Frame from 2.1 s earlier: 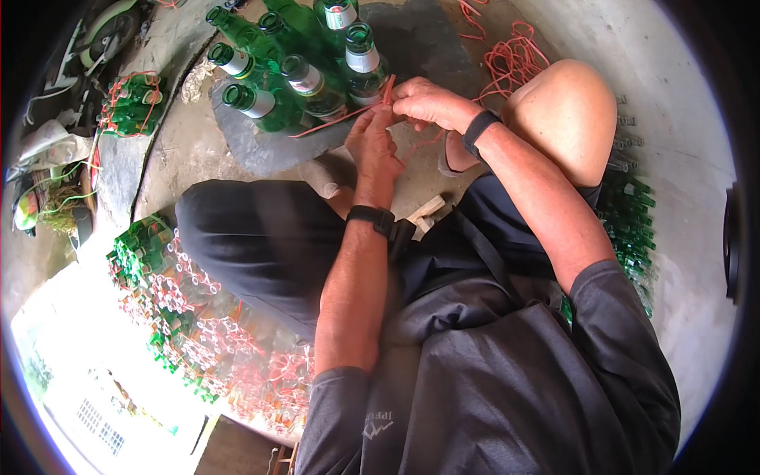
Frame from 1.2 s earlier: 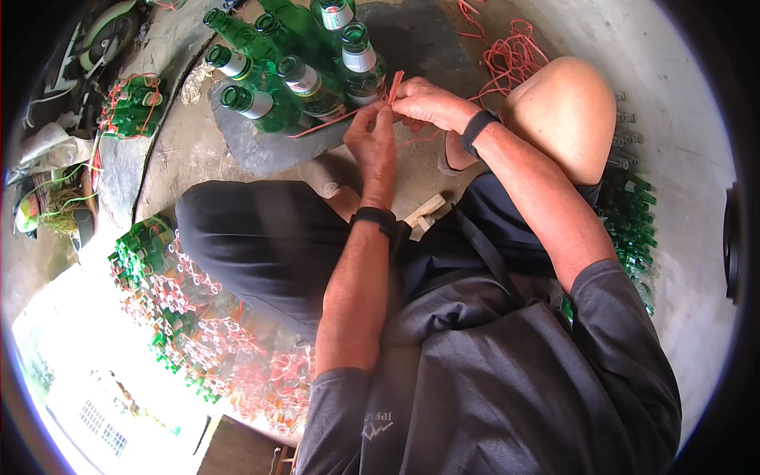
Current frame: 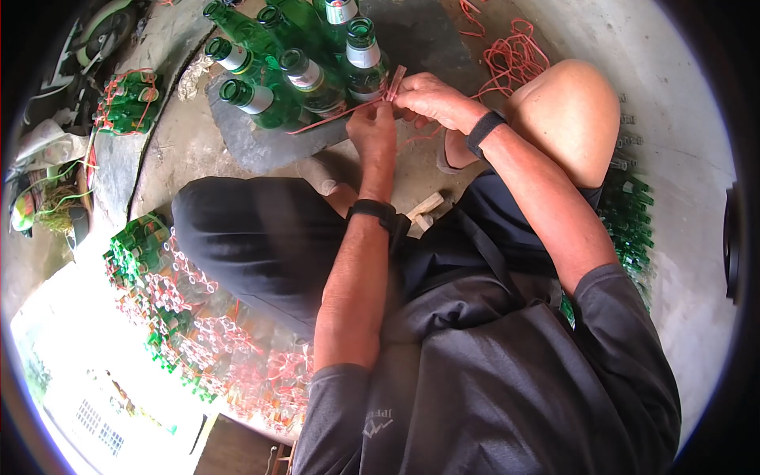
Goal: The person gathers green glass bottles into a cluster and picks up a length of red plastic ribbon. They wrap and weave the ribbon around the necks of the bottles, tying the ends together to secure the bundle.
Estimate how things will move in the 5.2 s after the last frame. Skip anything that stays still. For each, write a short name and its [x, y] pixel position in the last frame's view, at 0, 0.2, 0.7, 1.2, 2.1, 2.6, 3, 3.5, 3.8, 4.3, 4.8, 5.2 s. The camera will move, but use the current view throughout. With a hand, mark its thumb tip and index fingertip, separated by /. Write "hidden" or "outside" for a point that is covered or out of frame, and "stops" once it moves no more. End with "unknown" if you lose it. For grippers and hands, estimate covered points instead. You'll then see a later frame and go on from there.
left hand: [384, 99]/[382, 99] [383, 102]/[380, 100] [386, 98]/[384, 96] [389, 100]/[385, 99] [379, 106]/[382, 113] [377, 107]/[380, 115] [380, 108]/[384, 114] [390, 103]/[394, 113] [383, 100]/[385, 105] [380, 104]/[383, 107] [379, 103]/[382, 103] [383, 103]/[385, 99]
right hand: [388, 97]/[389, 105] [391, 99]/[393, 105] [393, 97]/[389, 102] [389, 99]/[390, 106] [390, 91]/[396, 102] [390, 84]/[396, 97] [392, 84]/[394, 95] [390, 88]/[390, 97] [389, 84]/[390, 95] [392, 78]/[391, 88] [399, 79]/[402, 96] [382, 96]/[391, 107]

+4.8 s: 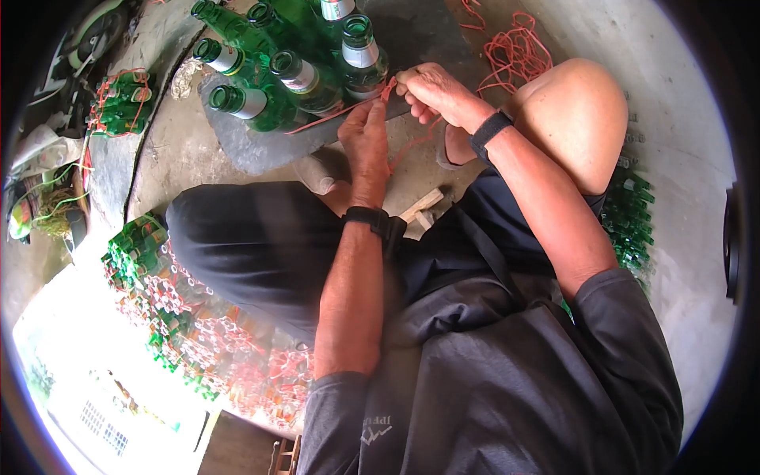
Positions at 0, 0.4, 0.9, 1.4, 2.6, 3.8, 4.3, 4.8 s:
left hand: [378, 101]/[381, 100] [382, 101]/[384, 97] [384, 99]/[385, 94] [382, 98]/[384, 96] [383, 103]/[386, 96] [390, 107]/[399, 113] [398, 106]/[405, 111] [402, 124]/[401, 121]
right hand: [399, 76]/[402, 93] [382, 94]/[391, 105] [387, 96]/[403, 108] [397, 87]/[390, 85] [394, 85]/[392, 87] [382, 98]/[385, 107] [385, 101]/[378, 102] [408, 54]/[402, 55]

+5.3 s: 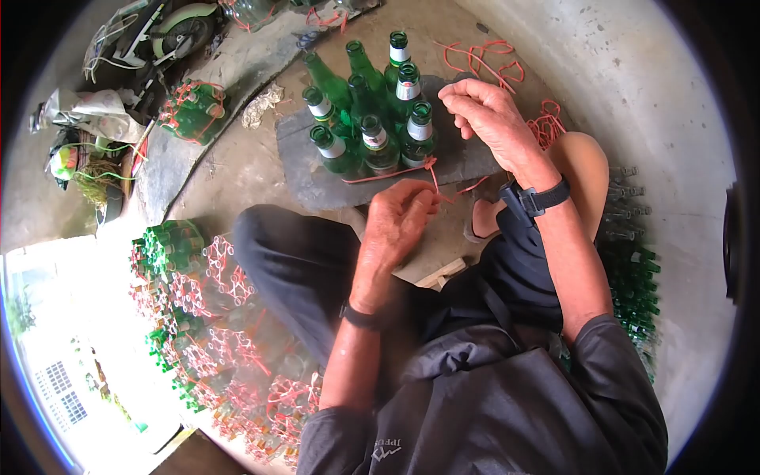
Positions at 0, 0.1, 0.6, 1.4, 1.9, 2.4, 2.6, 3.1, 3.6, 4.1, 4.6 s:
bundle of green glass bottles: [368, 116] [368, 116] [368, 116] [368, 116] [368, 116] [368, 116] [368, 116] [368, 116] [366, 104] stops
left hand: [431, 193]/[435, 189] [415, 190]/[421, 186] [386, 183]/[386, 174] [381, 169]/[365, 151] [380, 163]/[360, 139] [381, 152]/[356, 128] [382, 148]/[357, 124] [387, 142]/[363, 119] [384, 133]/[367, 118] [388, 134]/[371, 120] [390, 136]/[375, 122]
right hand: [449, 97]/[442, 102] [451, 93]/[444, 98] [476, 108]/[470, 111] [576, 160]/[564, 154] [530, 141]/[520, 137] [530, 144]/[522, 142] [530, 141]/[525, 143] [530, 134]/[521, 138] [408, 54]/[407, 37] [359, 61]/[354, 40] [359, 60]/[365, 44]

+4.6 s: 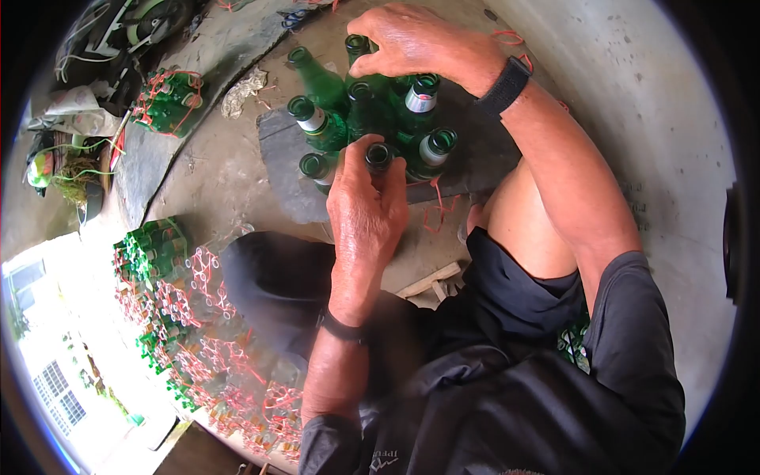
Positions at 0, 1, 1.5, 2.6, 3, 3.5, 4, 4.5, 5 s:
left hand: [398, 164]/[380, 144] [396, 165]/[381, 149] [397, 171]/[384, 155] [394, 176]/[381, 159] stops
right hand: [362, 61]/[370, 38] [360, 56]/[369, 38] [354, 57]/[367, 38] [359, 39]/[371, 29] [359, 37]/[372, 27] [360, 36]/[373, 29] [358, 35]/[371, 27] [361, 34]/[371, 20] [351, 89]/[379, 57]

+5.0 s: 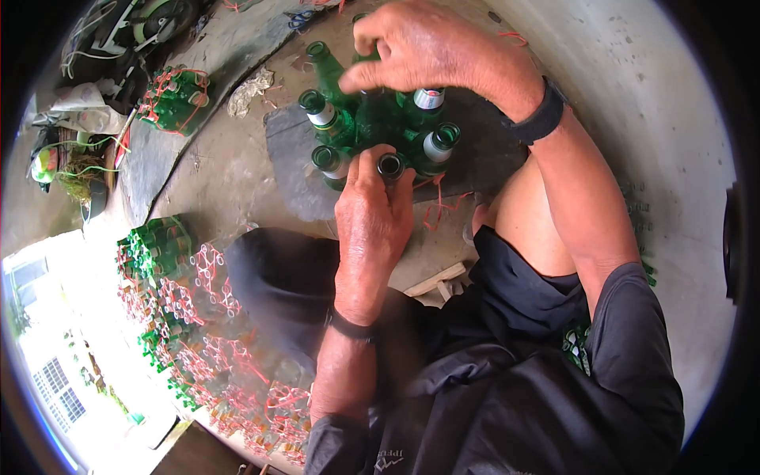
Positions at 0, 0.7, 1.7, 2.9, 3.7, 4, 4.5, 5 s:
bundle of green glass bottles: [376, 115] [372, 116] [371, 114] [398, 118] [415, 132] [413, 131] [393, 133] [388, 139]
green glass bottle with label: hidden hidden hidden hidden [586, 289] [582, 285] [592, 274] [657, 137]
left hand: [402, 173]/[389, 155] [403, 173]/[388, 154] [405, 179]/[388, 161] [405, 175]/[369, 147] [396, 177]/[354, 147] [401, 179]/[357, 149] [409, 196]/[370, 164] [412, 199]/[376, 160]
right hand: [364, 81]/[390, 52] [379, 109]/[384, 91] [385, 116]/[386, 98] [585, 76]/[587, 67] [609, 286]/[618, 284] [594, 291]/[600, 293] [609, 272]/[614, 276] [716, 176]/[712, 170]

